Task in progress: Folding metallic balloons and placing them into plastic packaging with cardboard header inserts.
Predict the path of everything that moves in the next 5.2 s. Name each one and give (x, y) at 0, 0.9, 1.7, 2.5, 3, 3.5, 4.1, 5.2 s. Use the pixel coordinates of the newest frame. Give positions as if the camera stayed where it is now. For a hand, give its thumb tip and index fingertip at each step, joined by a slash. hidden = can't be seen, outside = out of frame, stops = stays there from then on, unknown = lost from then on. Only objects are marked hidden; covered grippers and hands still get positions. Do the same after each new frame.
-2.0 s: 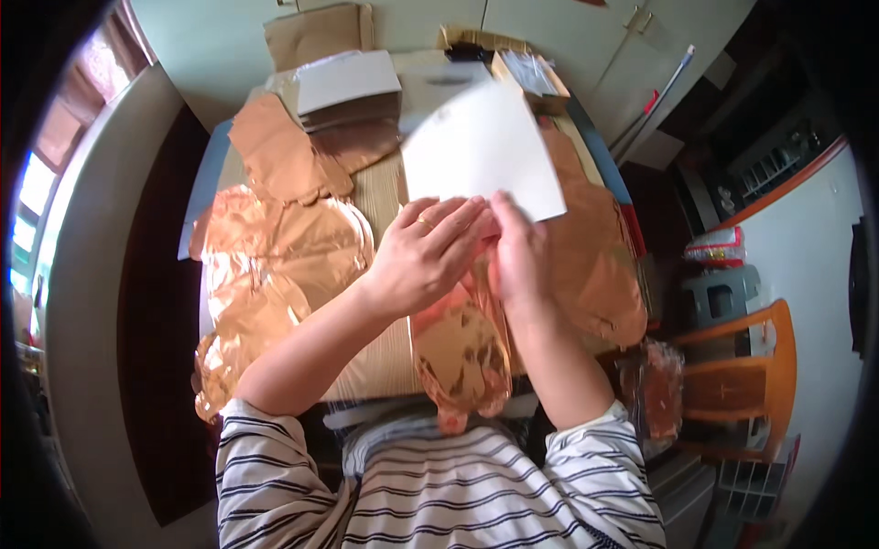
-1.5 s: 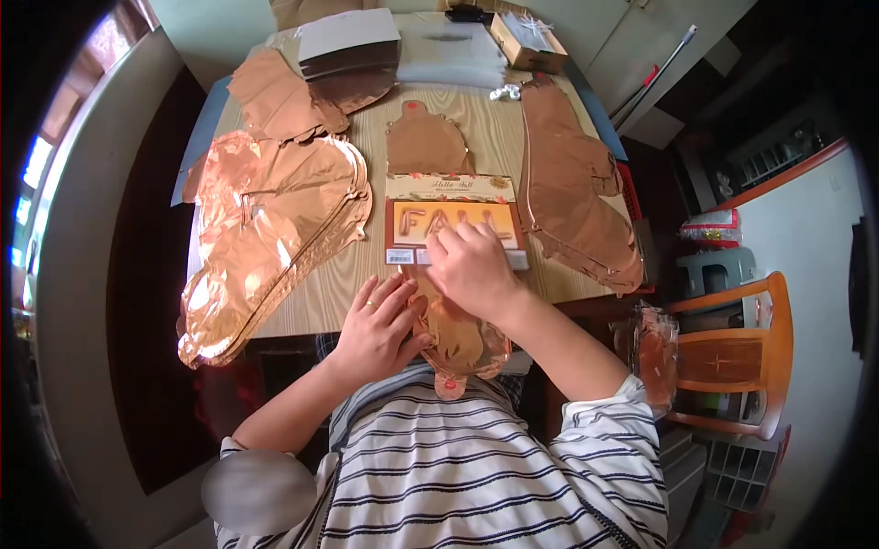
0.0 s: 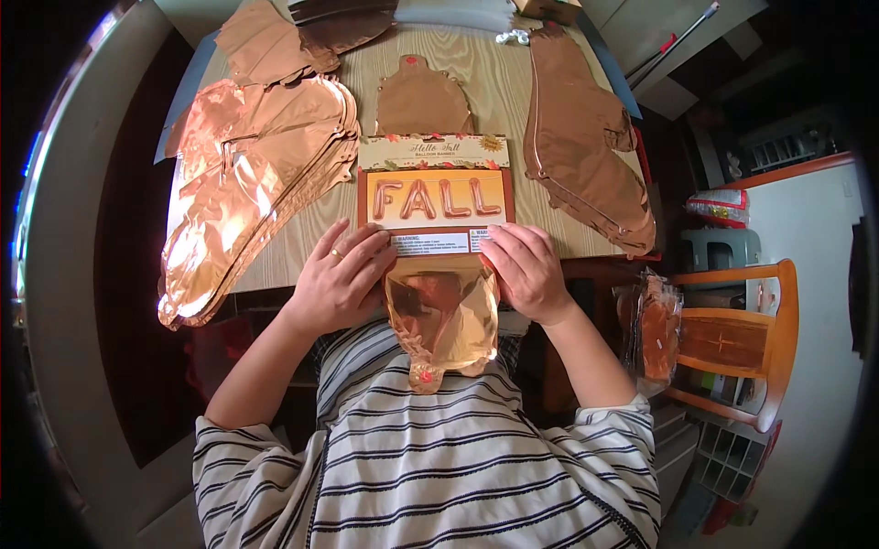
printed cardboard header card with white back: (435, 195) (435, 210) (449, 211) (458, 236) (444, 225) (435, 216) (427, 179) (427, 179)
rose-gold foil letter balloon bundle: (438, 264) (429, 193) (438, 187) (448, 211) (441, 190) (436, 187) (441, 163) (433, 159)
left hand: (374, 284)/(394, 250) (385, 271)/(386, 257) (426, 299)/(449, 270) (397, 294)/(422, 272) (398, 265)/(416, 241) (395, 262)/(416, 235) (417, 262)/(435, 236) (380, 256)/(399, 229)
right hand: (492, 259)/(487, 242) (461, 274)/(454, 254) (487, 258)/(477, 253) (515, 286)/(521, 252) (480, 277)/(488, 235) (484, 248)/(483, 224) (471, 239)/(469, 219) (487, 235)/(481, 206)

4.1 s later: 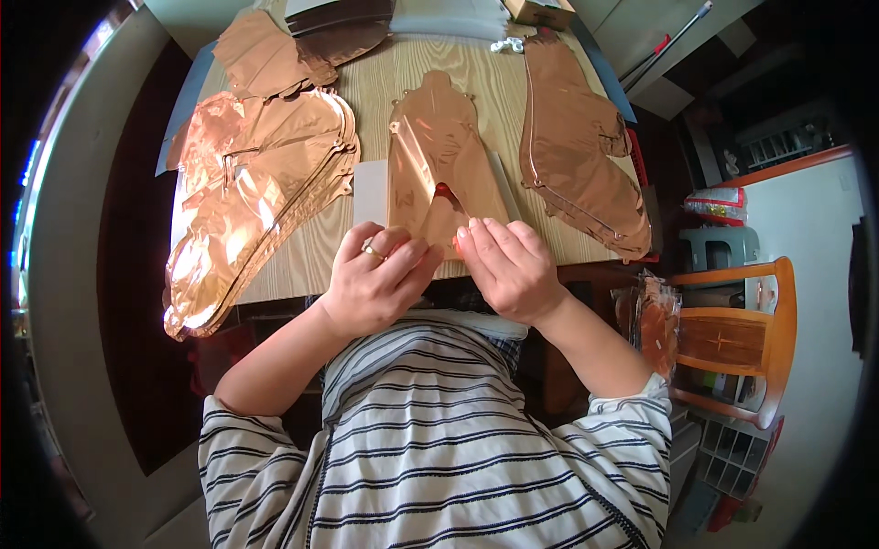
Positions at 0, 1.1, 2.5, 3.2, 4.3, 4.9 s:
printed cardboard header card with white back: (433, 213) (433, 213) (433, 213) (433, 213) (526, 137) (434, 241)
rose-gold foil letter balloon bundle: (439, 172) (431, 163) (415, 165) (435, 167) (429, 188) (435, 190)
left hand: (418, 274)/(435, 249) (382, 268)/(399, 241) (419, 157)/(426, 114) (442, 269)/(439, 207) (423, 280)/(439, 248) (448, 298)/(455, 247)
right hand: (470, 250)/(467, 232) (486, 246)/(479, 217) (424, 303)/(408, 252) (521, 266)/(528, 270) (543, 194)/(531, 202) (500, 279)/(496, 280)

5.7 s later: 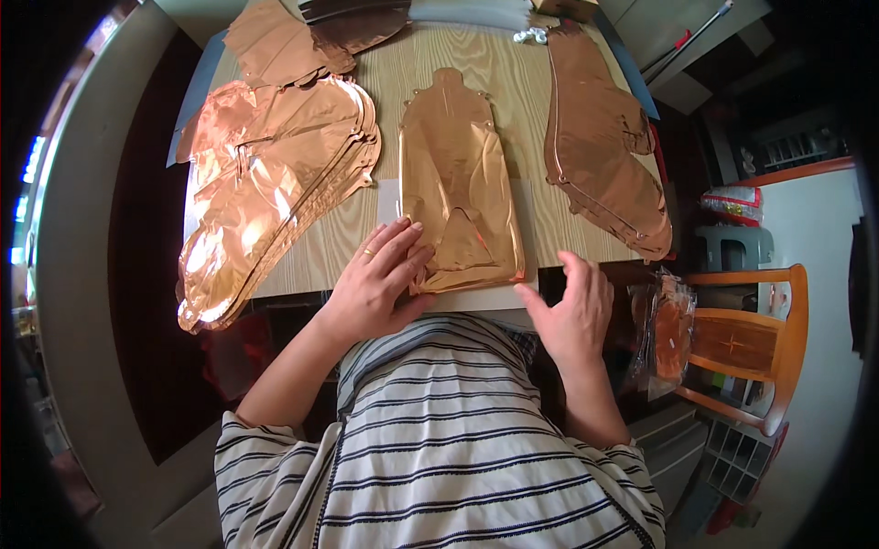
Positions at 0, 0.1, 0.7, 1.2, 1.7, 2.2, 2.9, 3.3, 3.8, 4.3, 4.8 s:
printed cardboard header card with white back: (457, 242) (457, 242) (457, 242) (457, 242) (457, 242) (457, 242) (455, 193) (440, 197) (466, 239) (456, 236) (456, 236)
rose-gold foil letter balloon bundle: (457, 189) (464, 187) (466, 178) (477, 183) (484, 180) (480, 167) (476, 142) (471, 146) (482, 163) (468, 161) (465, 162)
left hand: (427, 298)/(431, 248) (431, 295)/(436, 241) (420, 268)/(416, 218) (435, 238)/(416, 194) (429, 223)/(419, 181) (424, 207)/(415, 167) (420, 175)/(422, 137) (410, 168)/(421, 129) (426, 206)/(430, 162) (414, 211)/(417, 165) (410, 209)/(417, 161)
right hand: (516, 293)/(549, 260) (487, 304)/(494, 263) (465, 277)/(460, 251) (453, 285)/(449, 263) (508, 272)/(523, 259) (525, 229)/(526, 245) (513, 197)/(521, 208) (505, 208)/(519, 209) (449, 263)/(443, 230) (445, 271)/(432, 241) (426, 286)/(419, 247)

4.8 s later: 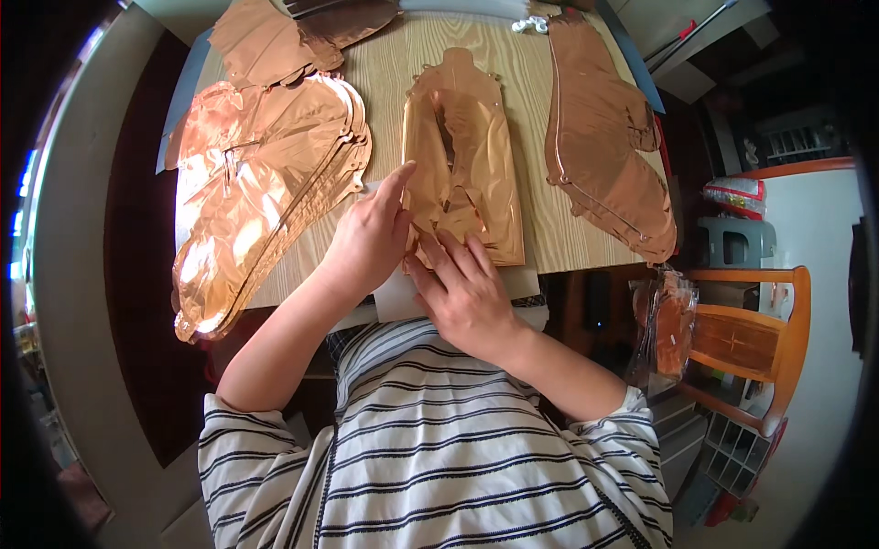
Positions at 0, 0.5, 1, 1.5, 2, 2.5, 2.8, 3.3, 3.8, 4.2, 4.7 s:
left hand: (403, 214)/(409, 164) (397, 210)/(403, 165) (412, 197)/(415, 170) (421, 228)/(432, 177) (420, 256)/(421, 177) (415, 259)/(420, 176) (416, 263)/(419, 176) stops
right hand: (422, 294)/(414, 255) (427, 292)/(412, 253) (428, 293)/(415, 258) (429, 298)/(416, 258) (417, 323)/(416, 260) (410, 324)/(421, 254) (429, 319)/(442, 251) (484, 294)/(505, 238) (499, 205)/(494, 164) (505, 249)/(493, 159) (475, 233)/(473, 153)

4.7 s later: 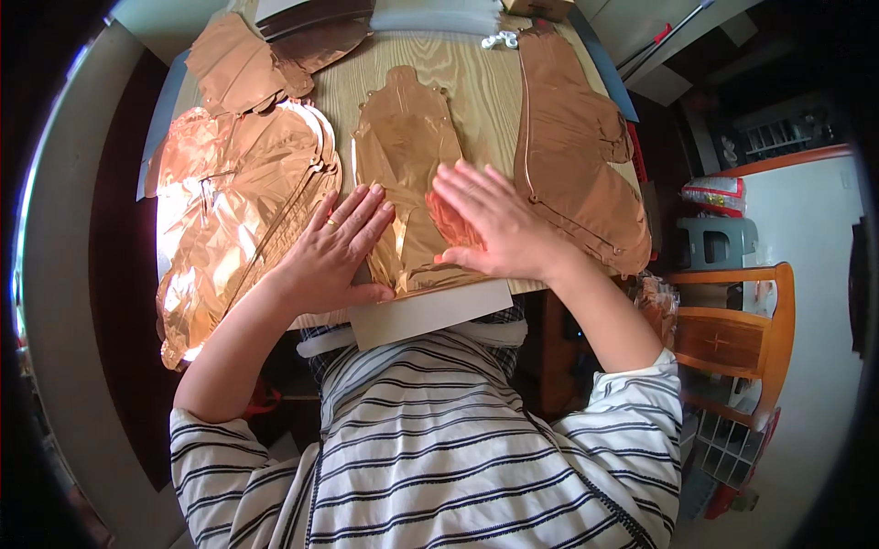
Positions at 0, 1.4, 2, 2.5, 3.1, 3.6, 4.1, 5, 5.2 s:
printed cardboard header card with white back: (422, 264) (422, 264) (422, 264) (422, 264) (422, 264) (410, 338) (435, 364) (435, 376) (436, 383)
rose-gold foil letter balloon bundle: (411, 185) (411, 185) (411, 185) (411, 185) (411, 185) (394, 269) (442, 303) (448, 323) (450, 334)
left hand: (390, 294)/(387, 205) (457, 288)/(482, 243) (423, 148)/(435, 104) (379, 199)/(380, 148) (334, 307)/(329, 314) (366, 309)/(351, 272) (383, 336)/(377, 292) (386, 337)/(382, 282) (383, 344)/(386, 305)
right hand: (446, 257)/(442, 177) (418, 348)/(405, 294) (421, 348)/(402, 288) unknown

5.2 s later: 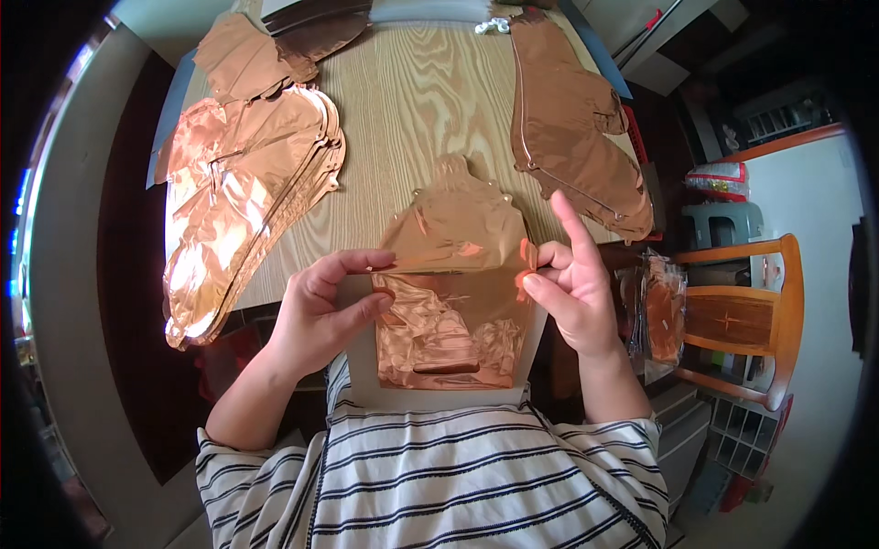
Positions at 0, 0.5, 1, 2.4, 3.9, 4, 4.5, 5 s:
printed cardboard header card with white back: (439, 338) (443, 357) (431, 371) (443, 247) (441, 242) (442, 243) (440, 245) (445, 233)
rose-gold foil letter balloon bundle: (450, 281) (448, 325) (436, 347) (445, 228) (439, 229) (440, 229) (439, 231) (443, 217)
left hand: (385, 299)/(388, 259) (382, 321)/(382, 292) (372, 335)/(363, 321) (441, 194)/(441, 170) (446, 166)/(436, 177) (438, 170)/(432, 177) (434, 175)/(416, 184) (438, 161)/(412, 161)
right hand: (527, 276)/(525, 222) (509, 316)/(509, 297) (505, 320)/(506, 312) (515, 270)/(510, 282) (505, 266)/(508, 261) (505, 266)/(508, 261) (506, 264)/(509, 263) (503, 249)/(513, 245)

